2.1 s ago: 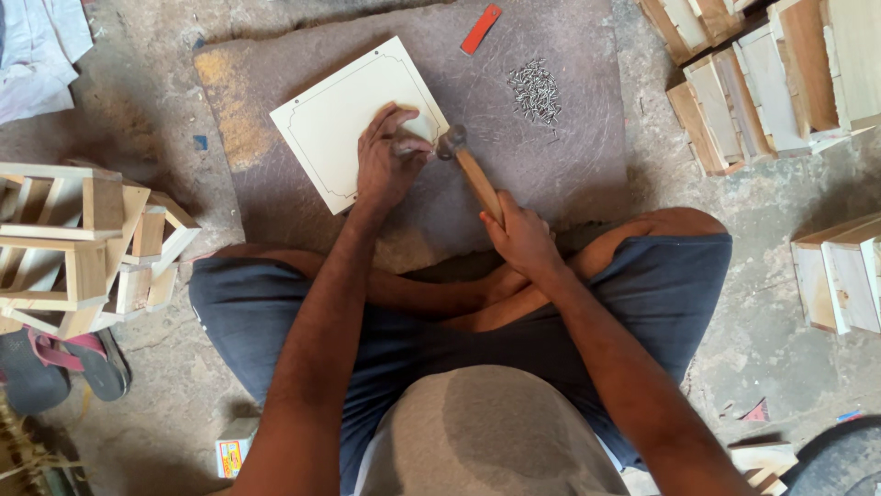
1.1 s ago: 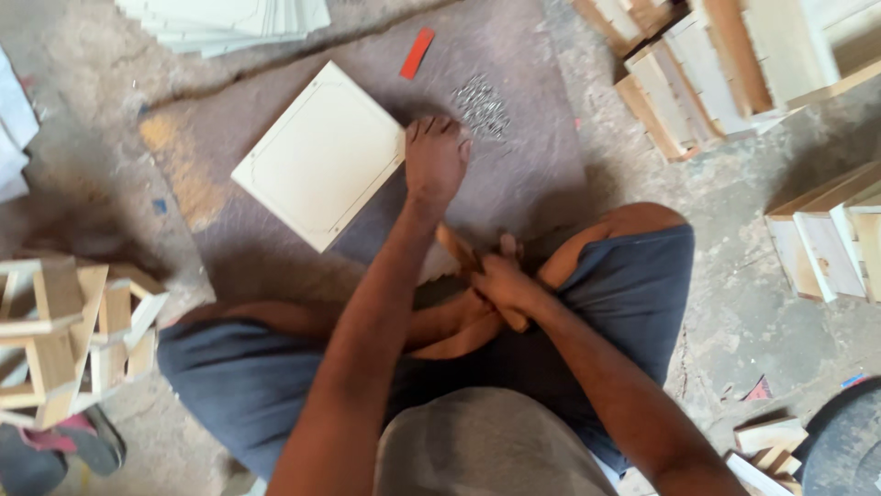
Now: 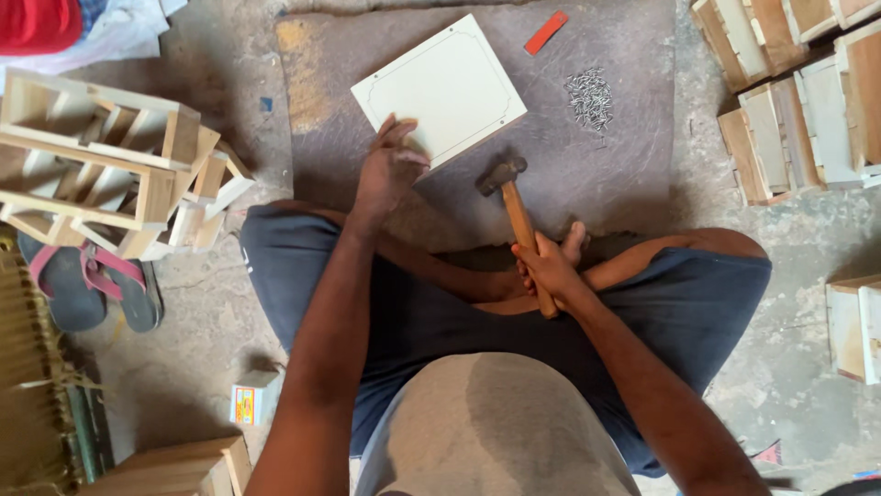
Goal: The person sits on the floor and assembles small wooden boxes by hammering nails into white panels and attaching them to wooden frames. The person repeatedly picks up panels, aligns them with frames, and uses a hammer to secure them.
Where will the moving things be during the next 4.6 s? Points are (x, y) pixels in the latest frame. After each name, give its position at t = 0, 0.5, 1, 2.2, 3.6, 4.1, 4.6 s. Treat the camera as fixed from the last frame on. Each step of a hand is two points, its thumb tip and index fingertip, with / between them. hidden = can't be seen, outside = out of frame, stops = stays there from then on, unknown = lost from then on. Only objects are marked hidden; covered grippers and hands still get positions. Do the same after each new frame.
wooden-handled hammer: (518, 218) (479, 186) (475, 182) (503, 232) (556, 278) (556, 278) (556, 212)
wooden box with white panel: (439, 94) (443, 86) (443, 84) (487, 115) outside hidden hidden
wooden box frame with slatted base: (867, 96) (867, 96) (867, 96) (867, 96) (867, 96) (518, 154) (419, 134)
left hand: (426, 172)/(425, 165) (430, 171)/(430, 166) (429, 167)/(431, 164) (465, 155)/(441, 91) (433, 228)/(428, 210) (478, 182)/(454, 124) (435, 143)/(440, 66)
right hand: (516, 247)/(518, 252) (491, 228)/(499, 212) (491, 219)/(501, 199) (499, 245)/(505, 260) (870, 175)/outside (585, 264)/(580, 242) (554, 269)/(565, 254)

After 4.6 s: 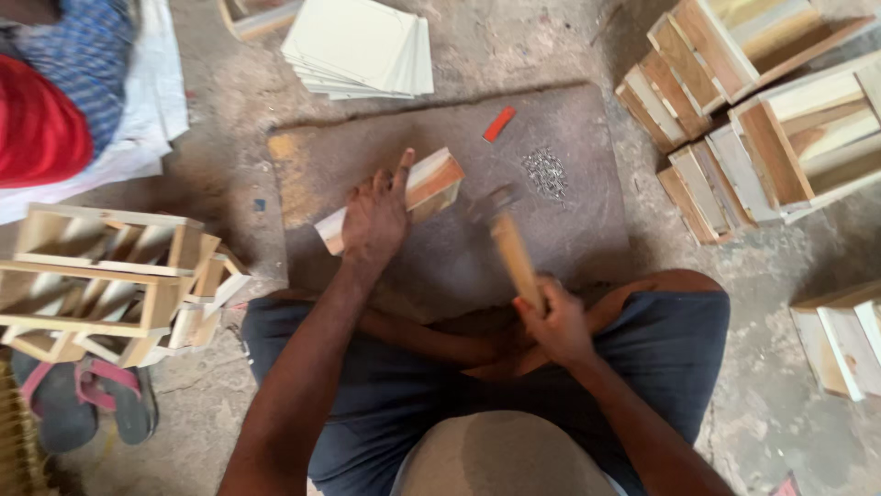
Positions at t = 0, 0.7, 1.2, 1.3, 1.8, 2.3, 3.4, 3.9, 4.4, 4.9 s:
wooden-handled hammer: (512, 251) (579, 270) (611, 149) (534, 166) (544, 327) (523, 326) (523, 326) (523, 326) (521, 345) (440, 249)
wooden box frame with slatted base: (392, 203) (431, 191) (428, 191) (424, 193) (426, 223) (417, 223) (391, 217) (402, 204) (415, 200) (413, 187)
left hand: (405, 206)/(403, 146) (397, 179)/(368, 140) (392, 199)/(364, 174) (391, 200)/(361, 175) (430, 181)/(433, 173) (360, 231)/(358, 236) (329, 179)/(315, 164) (390, 200)/(350, 154) (374, 179)/(352, 159) (372, 183)/(357, 158)
right hand: (519, 301)/(528, 287) (564, 332)/(568, 329) (579, 226)/(597, 217) (560, 221)/(577, 207) (534, 351)/(540, 352) (477, 221)/(486, 197) (388, 101)/(416, 60) (443, 174)/(433, 153) (493, 328)/(498, 293) (443, 271)/(448, 235)

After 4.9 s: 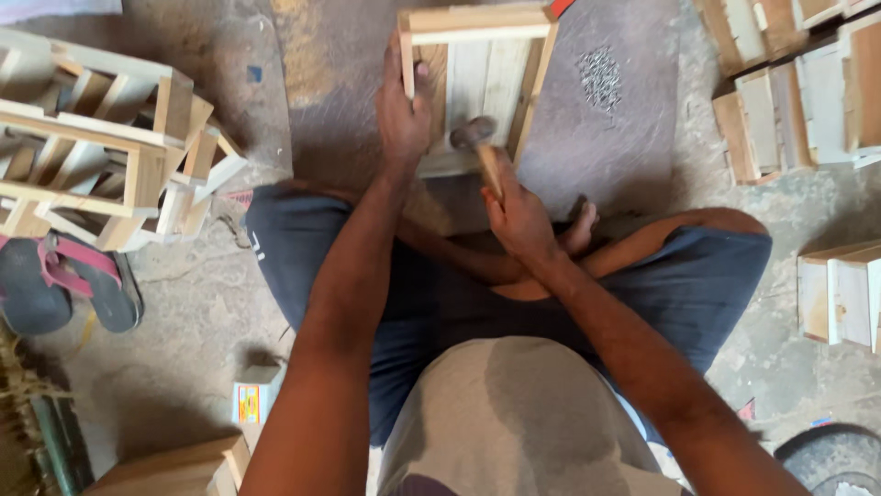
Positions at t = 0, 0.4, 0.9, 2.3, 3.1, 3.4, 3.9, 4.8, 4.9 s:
wooden-handled hammer: (489, 168) (475, 180) (548, 278) hidden (595, 280) stops
wooden box frame with slatted base: (475, 85) (472, 100) (462, 111) (427, 129) (479, 128) (468, 122) (471, 92) (483, 92) (480, 93)
white panel with printed border: outside outside outside outside (479, 119) (468, 115) (469, 85) (480, 85) (476, 87)
left hand: (422, 74)/(401, 38) (420, 75)/(402, 38) (421, 98)/(398, 79) (386, 2)/outside (406, 171)/(404, 142) (402, 165)/(400, 150) (401, 151)/(402, 135) (623, 80)/(617, 71) (608, 76)/(600, 74)
right hand: (488, 194)/(500, 152) (475, 205)/(484, 163) (536, 272)/(541, 247) outside (526, 175)/(532, 138) (522, 161)/(526, 130) (524, 146)/(531, 117) (532, 157)/(530, 146) (531, 156)/(528, 149)

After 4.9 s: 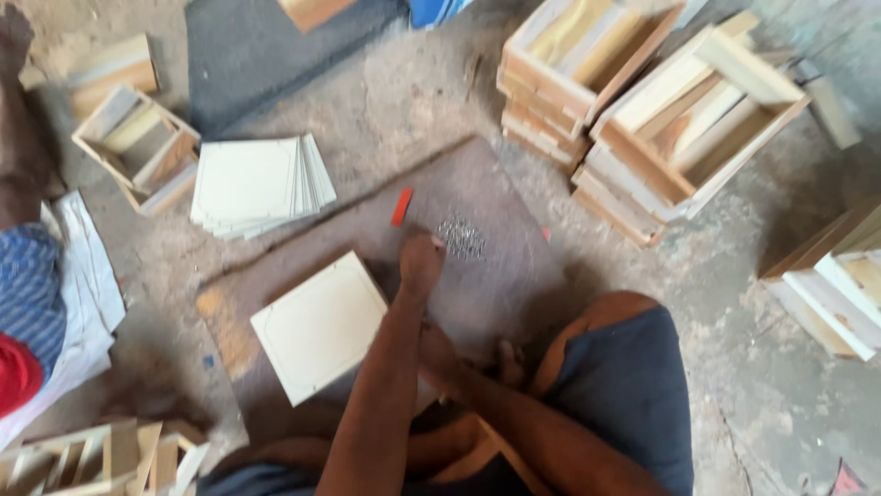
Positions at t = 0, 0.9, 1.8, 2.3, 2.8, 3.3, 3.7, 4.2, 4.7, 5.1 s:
wooden-handled hammer: (501, 444) (501, 444) (501, 444) (501, 444) (501, 444) (428, 337) (432, 336) (443, 340) (427, 348) (437, 333)
left hand: (446, 246)/(440, 246) (349, 289)/(346, 285) (350, 289)/(346, 284) (349, 334)/(350, 328) (371, 342)/(369, 336) (373, 342)/(371, 337) (374, 346)/(363, 321) (375, 346)/(372, 336) (377, 343)/(372, 335) (372, 351)/(361, 313)
right hand: (404, 346)/(402, 339) (390, 360)/(383, 333) (387, 356)/(381, 330) (390, 338)/(382, 315) (420, 377)/(407, 325) (436, 384)/(443, 361) (441, 379)/(443, 354) (433, 387)/(440, 371) (438, 385)/(444, 361) (443, 383)/(448, 363)

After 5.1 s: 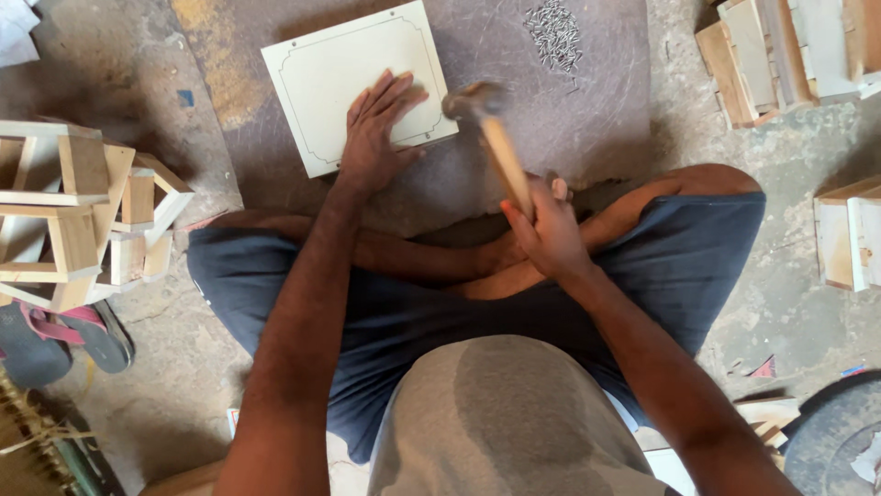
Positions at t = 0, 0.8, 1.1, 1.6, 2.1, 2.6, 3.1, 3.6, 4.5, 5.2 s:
wooden-handled hammer: (502, 154) (521, 203) (495, 190) (494, 190) (508, 202) (503, 200) (504, 178) (476, 199) (453, 177) (491, 165)
wooden box frame with slatted base: (361, 92) (367, 85) (375, 77) (396, 74) (396, 74) (396, 74) (396, 74) (370, 74) (380, 78) (398, 74)
white panel with printed border: (359, 90) (365, 79) (373, 70) (393, 69) (393, 69) (393, 69) (393, 69) (370, 70) (380, 75) (397, 72)
left hand: (420, 153)/(422, 99) (329, 154)/(312, 108) (360, 163)/(341, 129) (541, 92)/(527, 56) (557, 62)/(546, 38) (563, 44)/(558, 39) (370, 112)/(378, 102) (368, 151)/(364, 142) (375, 162)/(349, 91) (384, 148)/(366, 108)
right hand: (510, 210)/(519, 191) (518, 227)/(526, 231) (498, 218)/(512, 219) (494, 226)/(509, 210) (500, 225)/(514, 207) (496, 220)/(510, 206) (509, 202)/(502, 204) (484, 235)/(492, 239) (469, 226)/(474, 196) (502, 207)/(512, 190)

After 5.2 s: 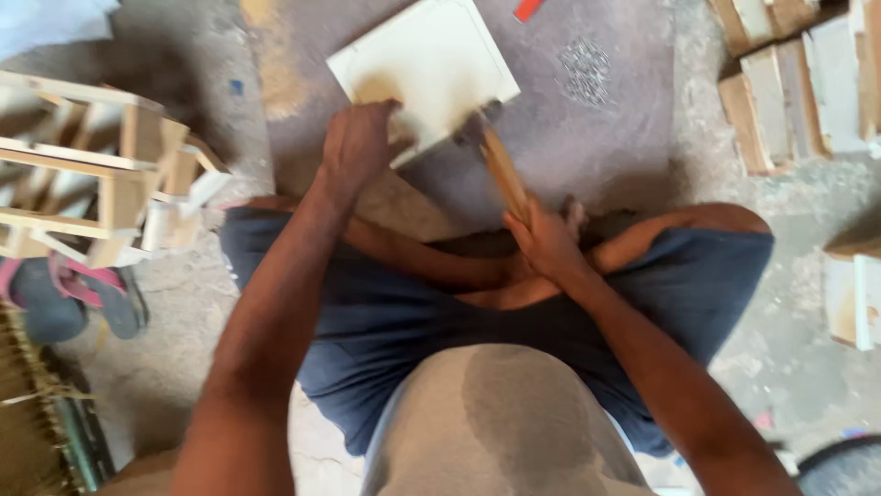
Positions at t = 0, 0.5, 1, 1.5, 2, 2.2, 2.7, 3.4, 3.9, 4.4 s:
wooden-handled hammer: (502, 172) (488, 198) (466, 123) (528, 164) (581, 195) (592, 181) (567, 174) (529, 183) (548, 193) (550, 151)
wooden box frame with slatted base: (424, 79) (461, 78) (410, 82) (396, 50) (429, 127) (423, 102) (426, 95) stops
white panel with printed border: (424, 77) (477, 100) (425, 104) (407, 53) (428, 127) (422, 102) (425, 95) stops
left hand: (403, 146)/(390, 107) (430, 141)/(395, 72) (401, 121)/(356, 67) (365, 72)/(340, 78) (463, 194)/(462, 121) (477, 162)/(463, 90) (475, 158)/(460, 86) (546, 91)/(541, 94) (484, 127)/(493, 124) (490, 95)/(492, 82)
right hand: (509, 213)/(520, 198) (492, 242)/(494, 245) (494, 178)/(507, 160) (520, 209)/(524, 204) (563, 224)/(565, 235) (570, 210)/(571, 227) (536, 204)/(538, 222) (521, 208)/(523, 222) (554, 218)/(542, 218) (571, 198)/(558, 189)

